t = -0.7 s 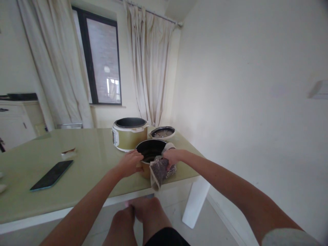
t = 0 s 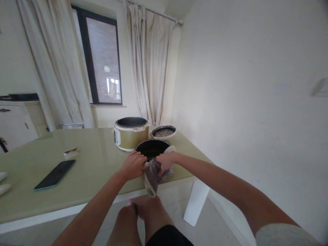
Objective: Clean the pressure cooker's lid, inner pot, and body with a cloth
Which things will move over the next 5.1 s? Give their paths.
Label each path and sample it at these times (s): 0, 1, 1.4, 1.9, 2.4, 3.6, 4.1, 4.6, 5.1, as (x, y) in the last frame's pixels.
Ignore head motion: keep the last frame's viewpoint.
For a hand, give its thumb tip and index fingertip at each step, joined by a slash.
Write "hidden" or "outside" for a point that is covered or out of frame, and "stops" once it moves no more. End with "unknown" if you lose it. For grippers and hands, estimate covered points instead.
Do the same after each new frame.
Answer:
gray patterned cloth: hidden (156, 171) (159, 171) (156, 171) (158, 168) (151, 159) (157, 158) (156, 155) (152, 155)
left hand: (145, 169)/(144, 165) (143, 167)/(143, 166) (142, 167)/(141, 167) (141, 170)/(140, 165) (144, 169)/(142, 165) (150, 171)/(146, 161) (149, 167)/(141, 161) (150, 165)/(141, 159) (150, 162)/(143, 143)

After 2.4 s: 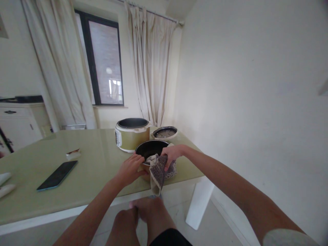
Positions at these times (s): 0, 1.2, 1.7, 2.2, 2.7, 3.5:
gray patterned cloth: (159, 170) (152, 161) (158, 159) (157, 157) (153, 157) (170, 152)
copper-colored inner pot with black lining: (153, 156) (155, 158) (157, 157) (157, 155) (159, 155) (160, 157)
left hand: (145, 171)/(143, 166) (151, 173)/(146, 163) (150, 169)/(141, 162) (151, 167)/(142, 160) (151, 164)/(144, 144) (150, 165)/(146, 150)
right hand: (166, 173)/(163, 167) (157, 167)/(152, 165) (158, 160)/(158, 162) (165, 160)/(159, 158) (145, 147)/(143, 147) (168, 140)/(172, 139)

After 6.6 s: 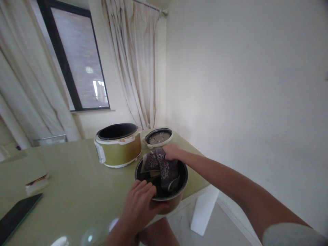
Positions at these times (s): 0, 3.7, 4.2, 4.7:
copper-colored inner pot with black lining: (161, 181) (154, 175) (152, 174) (154, 181)
left hand: (164, 201)/(154, 199) (155, 198)/(144, 195) (169, 185)/(163, 190) (161, 213)/(148, 205)

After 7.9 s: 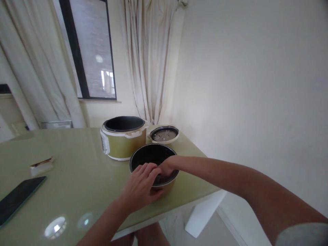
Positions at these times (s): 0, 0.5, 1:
gray patterned cloth: hidden (159, 170) (158, 180)
copper-colored inner pot with black lining: (154, 169) (157, 171) (161, 174)
left hand: (159, 187)/(161, 173) (162, 195)/(150, 191) (157, 201)/(146, 186)

